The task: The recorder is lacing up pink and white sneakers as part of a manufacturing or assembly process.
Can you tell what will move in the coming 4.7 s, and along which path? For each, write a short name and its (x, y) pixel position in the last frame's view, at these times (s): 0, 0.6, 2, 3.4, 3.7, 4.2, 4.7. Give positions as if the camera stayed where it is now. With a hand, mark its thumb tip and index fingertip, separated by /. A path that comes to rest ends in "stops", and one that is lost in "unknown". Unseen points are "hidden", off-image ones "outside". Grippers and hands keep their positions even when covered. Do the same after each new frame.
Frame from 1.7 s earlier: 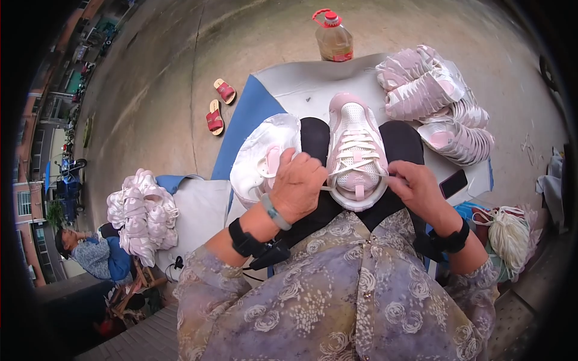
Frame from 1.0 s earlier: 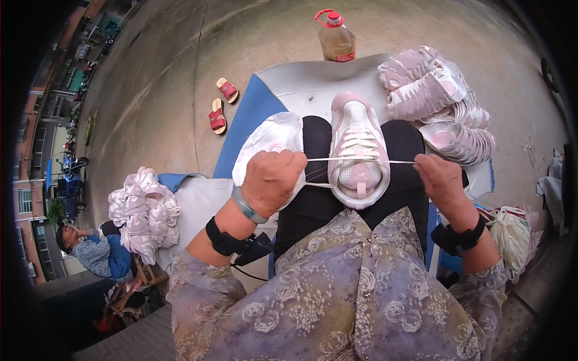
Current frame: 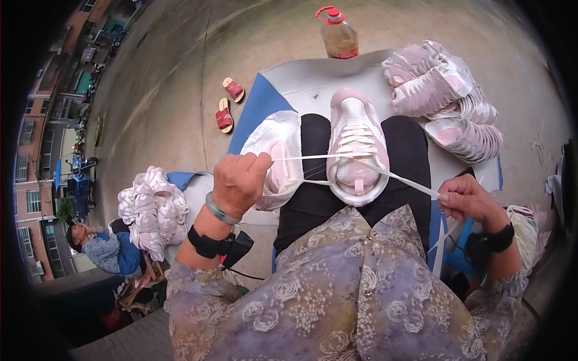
left hand: (264, 165)/(265, 164) (269, 130)/(273, 126) (241, 182)/(242, 185) (325, 125)/(325, 123) (323, 141)/(324, 146) (326, 151)/(326, 160) (335, 153)/(334, 156)
right hand: (442, 198)/(444, 210) (413, 195)/(403, 225) (445, 195)/(448, 191) (393, 155)/(387, 155) (396, 155)/(392, 155) (392, 156)/(390, 156) (389, 159)/(397, 164)

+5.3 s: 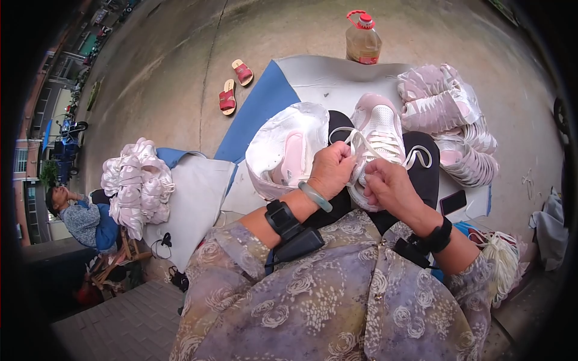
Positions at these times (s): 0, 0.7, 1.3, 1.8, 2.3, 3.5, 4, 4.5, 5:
pink and white sneaker upper: (378, 149) (379, 150) (373, 150) (371, 148) (373, 155) (374, 151) (374, 148) (364, 125) (364, 125)
pink and white sneaker upper: (285, 150) (285, 150) (285, 150) (285, 150) (285, 150) (283, 156) (283, 157) (308, 166) (310, 161)
white shoelace: (377, 147) (384, 149) (382, 154) (386, 150) (383, 168) (371, 155) stops
left hand: (355, 158)/(352, 161) (353, 157)/(348, 160) (385, 181)/(389, 174) (388, 176)/(391, 179) (305, 181)/(302, 186) (256, 167)/(263, 167) (243, 160)/(263, 162) (304, 175)/(276, 142) (277, 154)/(280, 152)
right hand: (370, 179)/(366, 177) (361, 172)/(360, 174) (417, 191)/(421, 193) (398, 164)/(400, 172) (418, 172)/(411, 180) (382, 177)/(384, 170) (359, 213)/(365, 209) (351, 171)/(344, 176) (370, 132)/(372, 132)

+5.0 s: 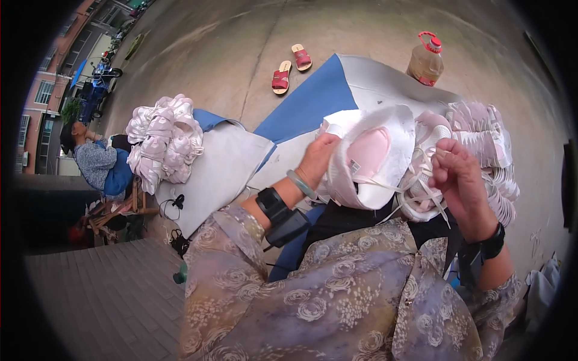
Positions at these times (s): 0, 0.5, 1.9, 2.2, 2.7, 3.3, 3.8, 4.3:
pink and white sneaker upper: (368, 158) (389, 183) (454, 189) (444, 183) (435, 185) (431, 174) (428, 162) (425, 167)
pink and white sneaker upper: (338, 124) (338, 124) (334, 126) (330, 139) stops
left hand: (339, 142)/(341, 141) (337, 142)/(343, 137) (397, 204)/(370, 196) (412, 207)/(384, 193) (408, 190)/(404, 182) (411, 175)/(407, 169) (414, 147)/(408, 140) (406, 154)/(401, 150)
right hand: (444, 146)/(443, 146) (407, 162)/(397, 152) (483, 212)/(463, 184) (469, 215)/(449, 179) (454, 214)/(441, 183) (444, 200)/(458, 186) (448, 165)/(447, 168) (433, 179)/(437, 176)

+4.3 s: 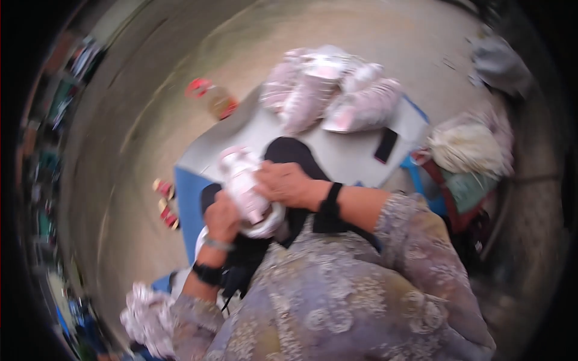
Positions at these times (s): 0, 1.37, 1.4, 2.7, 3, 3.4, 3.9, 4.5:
pink and white sneaker upper: (247, 191) (258, 189) (258, 189) (227, 183) (227, 183) (227, 183) (227, 183) (243, 182)
white shoelace: hidden (444, 154) (445, 153) (304, 176) (254, 169) (277, 163) (239, 181) (249, 174)
left hand: (231, 200)/(227, 200) (243, 209)/(238, 210) (244, 208)/(238, 211) (239, 207)/(239, 205) (264, 180)/(260, 184) (257, 187)/(251, 190) (242, 187)/(236, 189) (244, 181)/(238, 179)
right hand: (260, 191)/(262, 184) (446, 160)/(447, 159) (446, 159)/(447, 157) (379, 130)/(378, 128) (260, 168)/(263, 169) (300, 144)/(302, 141) (240, 182)/(237, 177) (259, 169)/(258, 169)

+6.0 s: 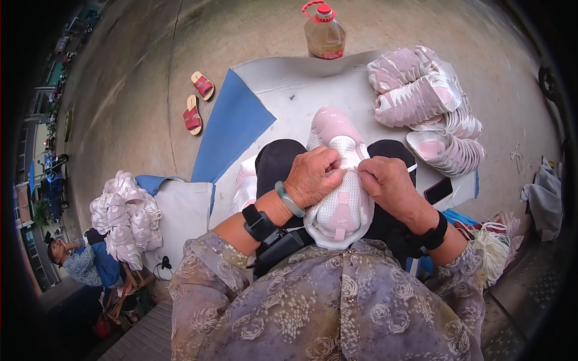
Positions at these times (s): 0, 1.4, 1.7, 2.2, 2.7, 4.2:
pink and white sneaker upper: (340, 179) (346, 184) (348, 186) (348, 186) (348, 186) (346, 191)

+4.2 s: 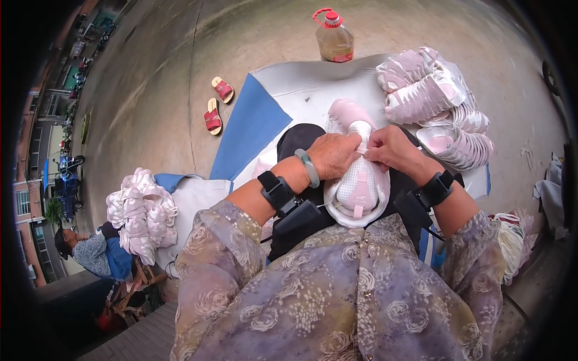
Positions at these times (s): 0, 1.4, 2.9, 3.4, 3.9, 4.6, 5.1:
pink and white sneaker upper: (357, 164) (357, 163) (340, 167) (340, 167) (340, 167) (358, 160) (360, 157)
white shoelace: (363, 151) (358, 152) (256, 148) (247, 145) (331, 153) (360, 151) (363, 148)
left hand: (357, 156)/(351, 150) (319, 155)/(322, 150) (105, 170)/(105, 166) (93, 172)/(93, 170) (226, 186)/(224, 190) (346, 179)/(346, 174) (348, 171)/(349, 167)
right hand: (368, 156)/(374, 158) (411, 166)/(412, 162) unknown

